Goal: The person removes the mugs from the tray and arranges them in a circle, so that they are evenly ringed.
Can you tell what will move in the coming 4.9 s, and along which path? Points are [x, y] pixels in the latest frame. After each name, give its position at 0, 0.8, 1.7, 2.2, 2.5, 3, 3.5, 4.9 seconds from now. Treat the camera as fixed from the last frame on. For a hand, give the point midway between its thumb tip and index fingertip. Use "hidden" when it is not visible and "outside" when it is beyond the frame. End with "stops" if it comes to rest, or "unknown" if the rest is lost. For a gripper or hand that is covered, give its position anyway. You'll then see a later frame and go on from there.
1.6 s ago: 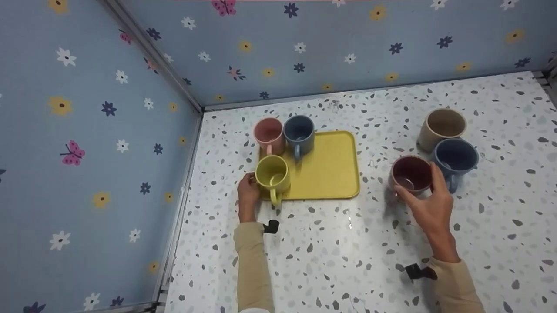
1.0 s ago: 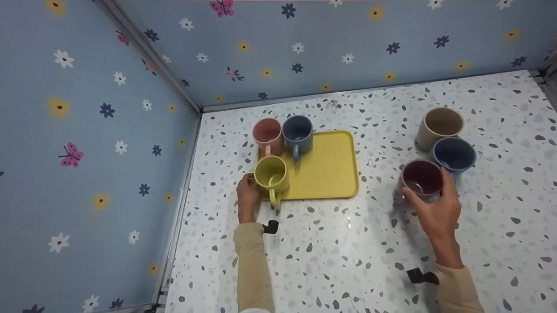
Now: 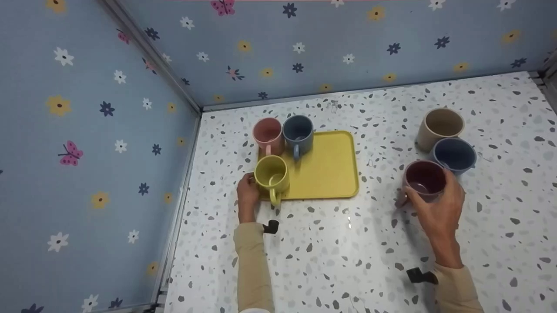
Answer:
right hand: [417, 175] [420, 176] [397, 148] [368, 132] [351, 129] [331, 125] [313, 124] [292, 125]

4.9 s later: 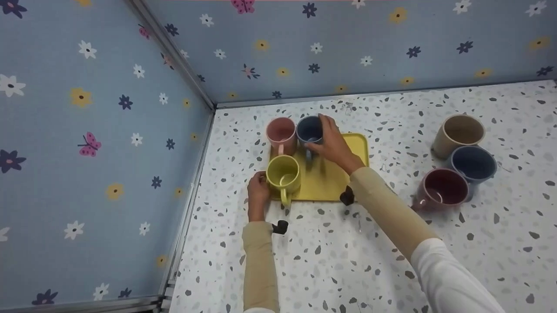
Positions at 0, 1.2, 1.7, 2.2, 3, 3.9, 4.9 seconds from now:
gray-blue mug: [311, 135] [323, 143] [340, 147] [355, 155] [382, 164] [396, 170] [403, 172]
right hand: [306, 126] [318, 133] [335, 137] [349, 144] [376, 152] [390, 158] [394, 164]

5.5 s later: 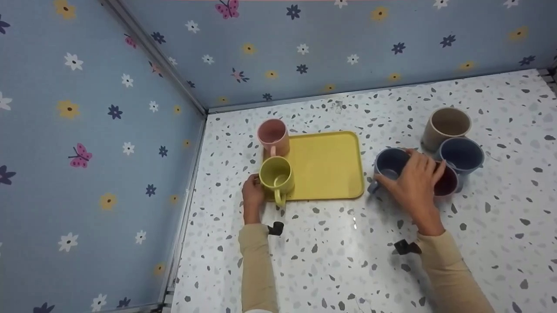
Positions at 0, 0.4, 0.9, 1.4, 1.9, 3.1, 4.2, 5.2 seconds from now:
yellow mug: [276, 177] [276, 177] [276, 177] [276, 177] [276, 177] [276, 176] [311, 152] [362, 135]
right hand: [385, 161] [385, 161] [385, 160] [374, 148] [337, 142] [269, 168] [303, 142] [361, 119]

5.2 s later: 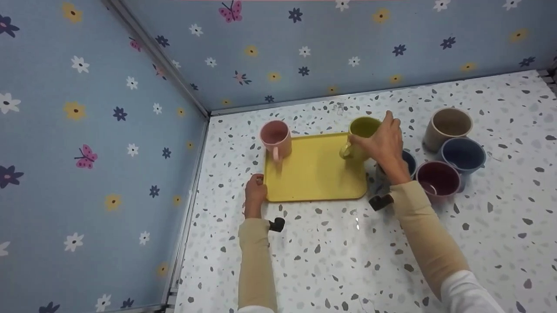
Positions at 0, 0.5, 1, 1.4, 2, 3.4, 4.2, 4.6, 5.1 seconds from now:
yellow mug: [364, 136] [378, 138] stops
right hand: [363, 120] [377, 122] [378, 124] [377, 126] [364, 119] [279, 129] [271, 127] [268, 126] [273, 126]

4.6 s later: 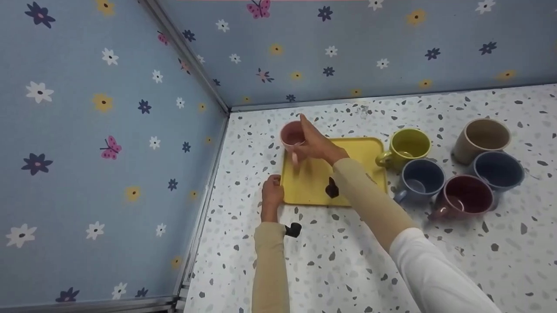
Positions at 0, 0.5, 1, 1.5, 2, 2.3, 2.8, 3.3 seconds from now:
pink mug: [294, 139] [301, 138] [322, 118] [373, 101] [408, 105] [424, 111] [429, 119] [428, 119]
right hand: [289, 127] [294, 127] [315, 106] [368, 88] [408, 90] [426, 95] [434, 104] [425, 112]

